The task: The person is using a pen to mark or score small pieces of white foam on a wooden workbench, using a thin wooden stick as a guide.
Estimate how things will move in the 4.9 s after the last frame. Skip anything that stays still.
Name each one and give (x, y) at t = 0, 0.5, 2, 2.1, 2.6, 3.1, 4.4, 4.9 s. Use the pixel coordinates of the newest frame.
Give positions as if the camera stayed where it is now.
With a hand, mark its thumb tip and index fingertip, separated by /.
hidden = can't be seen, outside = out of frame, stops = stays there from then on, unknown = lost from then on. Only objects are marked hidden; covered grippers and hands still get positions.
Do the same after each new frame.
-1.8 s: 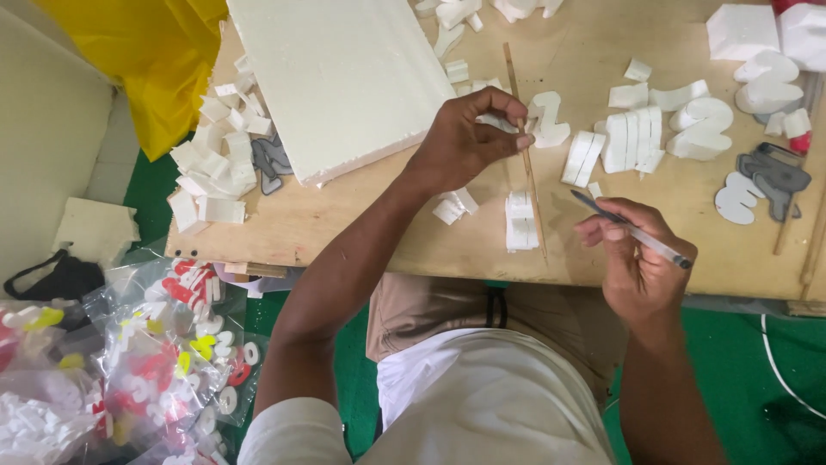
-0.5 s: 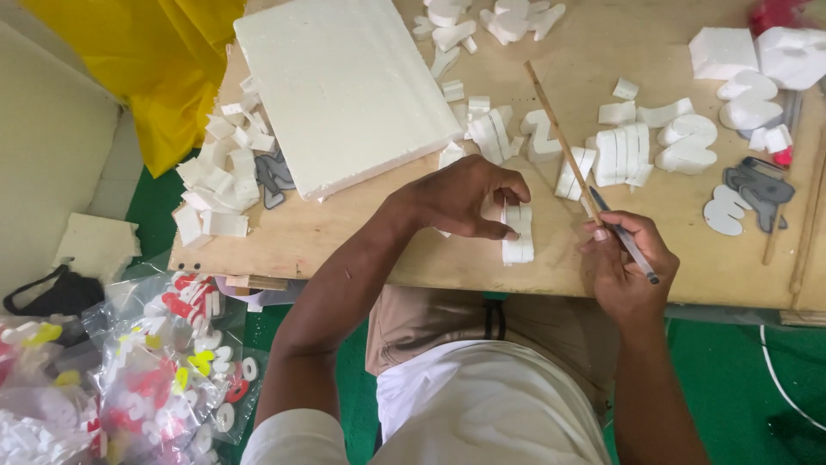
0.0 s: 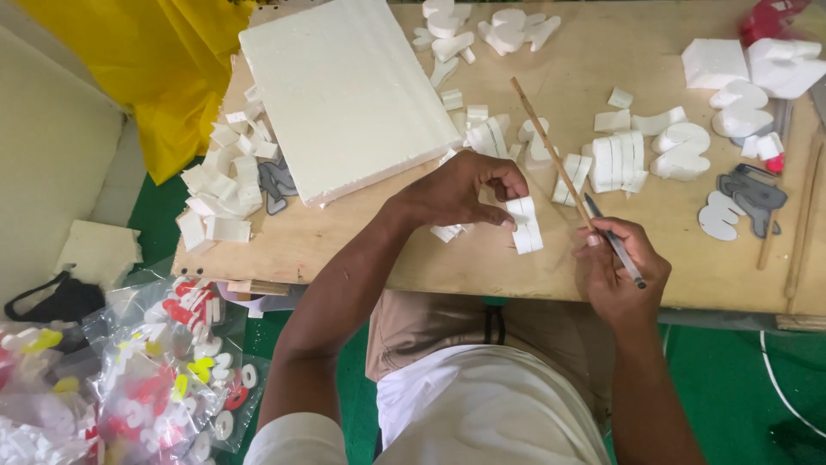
thin wooden stick: (552, 155) (553, 154) (554, 153) (555, 153) (557, 153) (560, 156) (535, 169) (422, 108)
gray ballpoint pen: (616, 242) (613, 241) (612, 241) (612, 242) (613, 245) (617, 246) (604, 251) (522, 236)
white foam letter with pen lines: (524, 225) (521, 203) (530, 204) (527, 206) (525, 200) (521, 194) stops
left hand: (513, 229)/(522, 199) (513, 206)/(519, 178) (515, 201)/(512, 182) (512, 198)/(512, 184) (508, 188)/(509, 175) (544, 157)/(544, 132) (529, 154)/(538, 153) (375, 57)/(389, 60)
right hand: (596, 233)/(594, 225) (594, 235)/(590, 225) (595, 236)/(591, 226) (595, 236)/(592, 226) (596, 237)/(592, 228) (601, 237)/(596, 228) (584, 241)/(582, 237) (496, 252)/(499, 220)

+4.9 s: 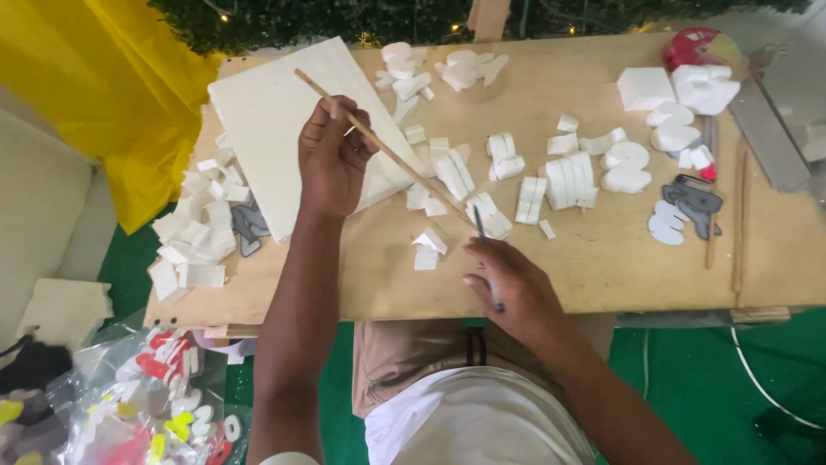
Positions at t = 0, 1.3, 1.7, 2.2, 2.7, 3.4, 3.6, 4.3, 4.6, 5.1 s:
thin wooden stick: (385, 149) (450, 244) (448, 247) (446, 248) (451, 247) (426, 211) (434, 211) stops
gray ballpoint pen: (488, 258) (734, 137) (720, 78) (726, 74) (691, 194) (484, 277) (497, 268) (492, 274) stops
thick white foam letter: (696, 88) (696, 88) (687, 87) (694, 72) (634, 178) (450, 264) stops
left hand: (338, 107)/(351, 108) (446, 198)/(447, 206) (444, 199)/(446, 209) (446, 197)/(444, 209) (454, 191)/(451, 209) (417, 154)/(428, 169) (420, 158)/(433, 161) (427, 163)/(432, 150) (427, 162)/(428, 150) (426, 164)/(427, 145)
right hand: (466, 275)/(465, 245) (716, 136)/(711, 126) (708, 100)/(701, 73) (709, 84)/(703, 66) (665, 196)/(670, 167) (472, 284)/(457, 270) (472, 290)/(469, 257) stops

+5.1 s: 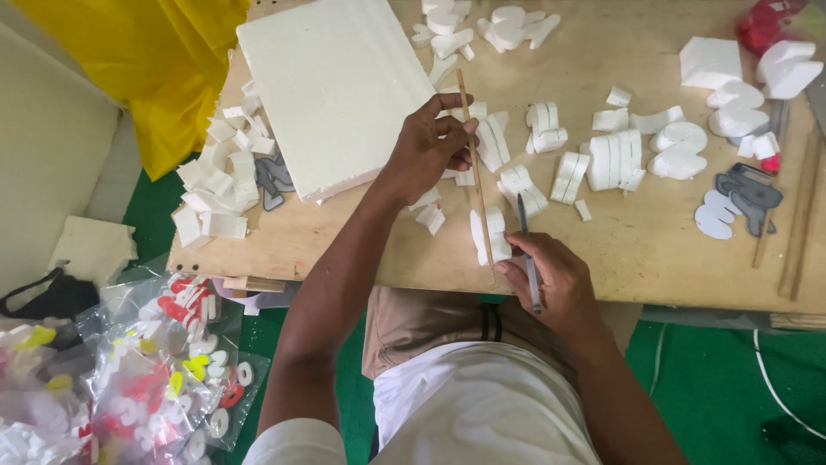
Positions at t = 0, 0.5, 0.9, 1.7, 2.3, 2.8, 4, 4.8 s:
thin wooden stick: (476, 176) (477, 178) (478, 180) (481, 174) (484, 183) (486, 194) stops
left hand: (469, 125)/(470, 104) (476, 131)/(467, 94) (473, 132)/(460, 93) (477, 149)/(478, 123) (487, 161)/(487, 132) (489, 171)/(492, 144) (491, 177)/(493, 147) (490, 178)/(493, 149)

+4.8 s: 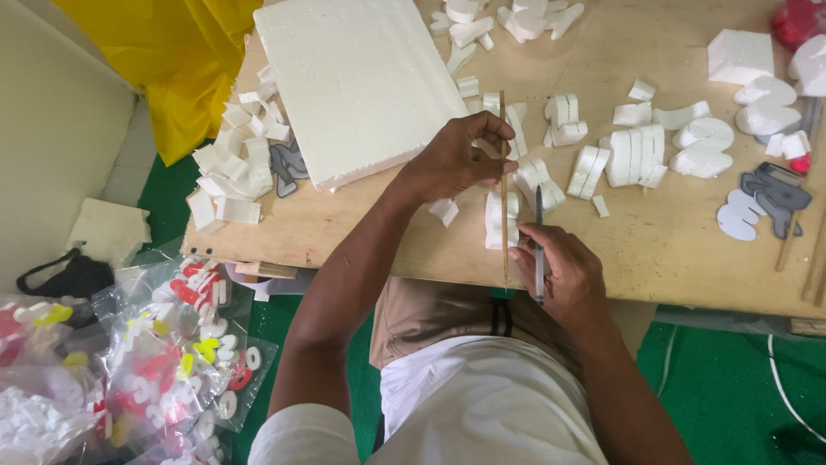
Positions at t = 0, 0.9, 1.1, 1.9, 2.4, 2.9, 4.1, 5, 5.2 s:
gray ballpoint pen: (539, 245) (539, 245) (538, 245) (537, 245) (537, 245) (538, 246) (556, 251) (543, 249) (540, 247)
right hand: (515, 250)/(519, 224) (515, 250)/(520, 226) (515, 249)/(520, 225) (514, 249)/(520, 224) (516, 250)/(519, 225) (516, 249)/(519, 226) (541, 253)/(532, 224) (519, 254)/(523, 228) (515, 250)/(521, 222)

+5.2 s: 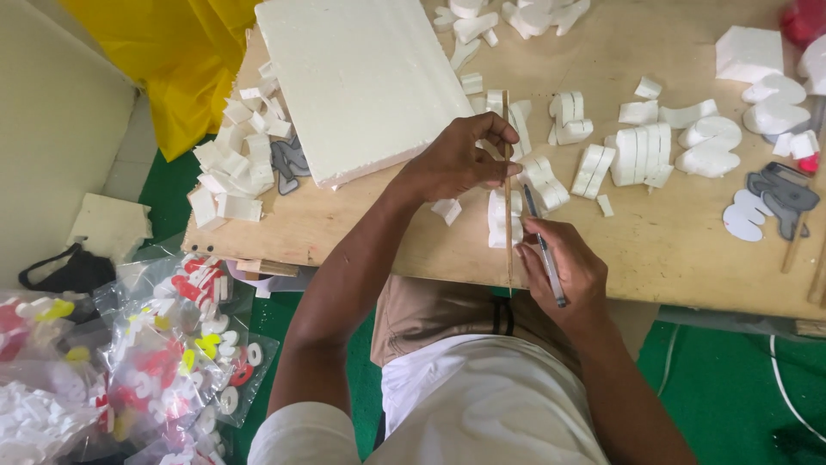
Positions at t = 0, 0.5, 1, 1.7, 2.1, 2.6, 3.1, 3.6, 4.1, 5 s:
gray ballpoint pen: (543, 245) (547, 245) (553, 245) (578, 262) (580, 229) (574, 203) (567, 243) (583, 232) (558, 234) (577, 217)
right hand: (519, 248)/(524, 219) (525, 247)/(532, 219) (534, 242)/(525, 219) (550, 254)/(540, 237) (553, 231)/(546, 234) (547, 210)/(542, 213) (539, 235)/(533, 227) (555, 226)/(552, 218) (534, 228)/(529, 216) (549, 209)/(545, 201)

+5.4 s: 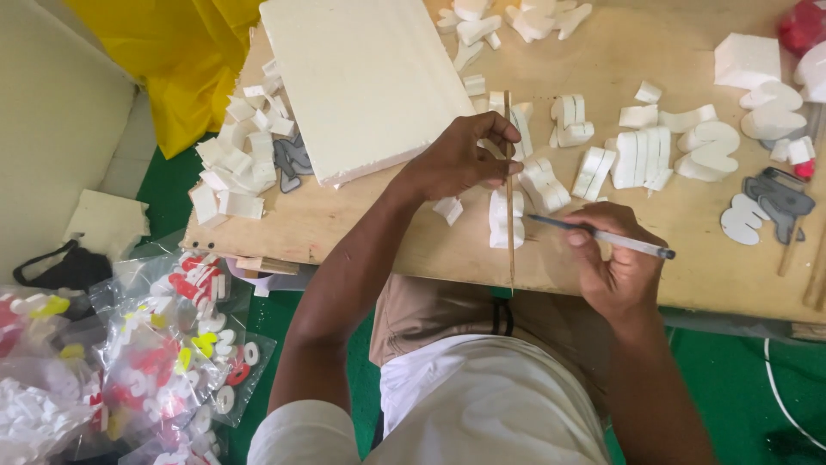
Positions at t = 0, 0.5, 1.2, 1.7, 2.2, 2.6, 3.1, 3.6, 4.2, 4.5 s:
thin wooden stick: (510, 192) (501, 140) (528, 149) (540, 141) (539, 148) (658, 169) outside outside (819, 126) (808, 123)
gray ballpoint pen: (600, 235) (607, 249) (586, 251) (612, 254) (621, 261) (720, 302) (806, 291) (780, 272) stops
thick white foam letter: (506, 220) (506, 220) (506, 220) (509, 221) (535, 224) (645, 234) (714, 207) stops
left hand: (514, 171)/(517, 143) (494, 113)/(494, 89) (532, 145)/(514, 136) (523, 252)/(530, 200) (539, 253)/(553, 201) (635, 260)/(668, 221) (744, 222)/(739, 171) (741, 161)/(740, 111) (720, 138)/(743, 120) (712, 102)/(721, 95)
right hand: (573, 228)/(568, 218) (587, 239)/(575, 225) (566, 241)/(567, 229) (597, 237)/(594, 230) (607, 241)/(602, 233) (698, 278)/(697, 274) (799, 266)/(802, 259) (775, 248)/(777, 240) (771, 248)/(773, 240) (767, 244)/(774, 235)

